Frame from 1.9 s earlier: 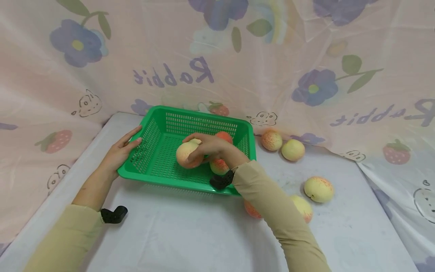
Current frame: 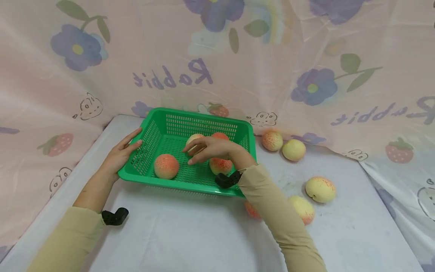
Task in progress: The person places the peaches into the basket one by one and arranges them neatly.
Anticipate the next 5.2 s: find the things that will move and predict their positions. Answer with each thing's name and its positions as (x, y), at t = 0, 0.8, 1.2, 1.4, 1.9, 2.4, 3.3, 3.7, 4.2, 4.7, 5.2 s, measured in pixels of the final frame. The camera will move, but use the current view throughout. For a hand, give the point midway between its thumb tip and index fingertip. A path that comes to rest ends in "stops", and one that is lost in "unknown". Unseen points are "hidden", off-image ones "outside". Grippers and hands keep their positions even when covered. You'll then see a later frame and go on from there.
right hand: (187, 158) (216, 147) (225, 146) (230, 145) (248, 135) (263, 130) (277, 130) (278, 129) (278, 131) (273, 137) (271, 142)

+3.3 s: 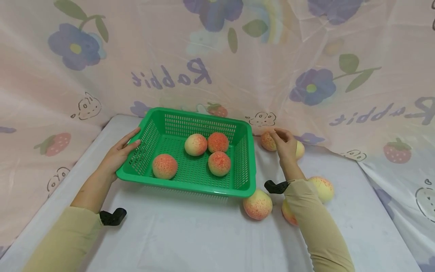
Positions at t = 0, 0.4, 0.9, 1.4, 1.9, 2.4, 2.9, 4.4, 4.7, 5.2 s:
speckled yellow peach: (270, 141) (270, 141) (270, 139) (266, 142) (265, 146) (264, 149) (265, 146) (248, 129) (242, 130) (231, 135)
right hand: (276, 130) (277, 130) (277, 132) (271, 137) (269, 142) (269, 144) (269, 140) (254, 122) (247, 123) (235, 129)

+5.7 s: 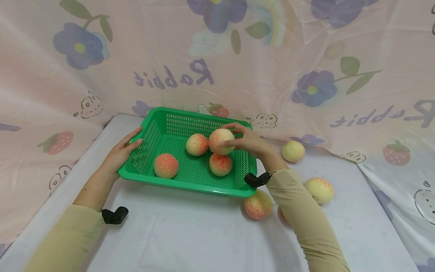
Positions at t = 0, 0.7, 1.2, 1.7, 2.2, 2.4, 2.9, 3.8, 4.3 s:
speckled yellow peach: (222, 142) (209, 147) (200, 151) (193, 155) (187, 168) (189, 170) (189, 172) (191, 168) (191, 168)
right hand: (223, 137) (209, 142) (199, 147) (191, 151) (185, 167) (184, 170) (185, 170) (204, 157) (219, 155)

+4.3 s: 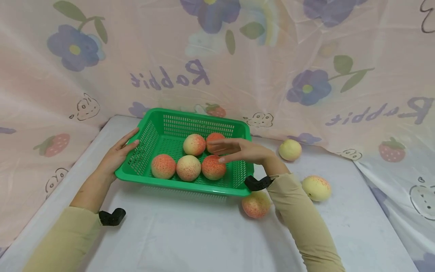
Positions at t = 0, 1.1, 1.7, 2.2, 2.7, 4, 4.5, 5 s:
red and yellow peach: (256, 205) (256, 205) (256, 205) (256, 205) (255, 203) (264, 196) (272, 184) (263, 166)
right hand: (215, 155) (253, 160) (258, 170) (257, 181) (255, 195) (265, 191) (275, 179) (267, 161)

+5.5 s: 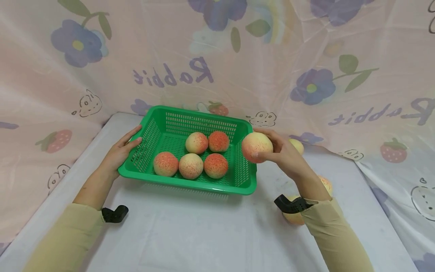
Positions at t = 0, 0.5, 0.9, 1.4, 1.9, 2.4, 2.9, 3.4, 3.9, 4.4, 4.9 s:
red and yellow peach: (257, 147) (240, 133) (224, 128) (208, 127) (191, 125) (178, 133) (173, 139) (172, 142) (173, 148) stops
right hand: (256, 142) (238, 128) (220, 122) (205, 120) (189, 119) (175, 128) (169, 135) (169, 137) (168, 141) (176, 133) (197, 130)

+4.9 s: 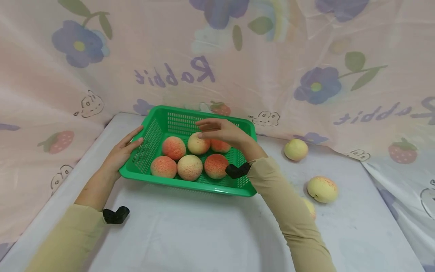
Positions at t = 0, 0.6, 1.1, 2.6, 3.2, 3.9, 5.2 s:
right hand: (199, 130) (222, 129) (236, 128) (276, 128) (288, 131) (298, 135) (302, 139)

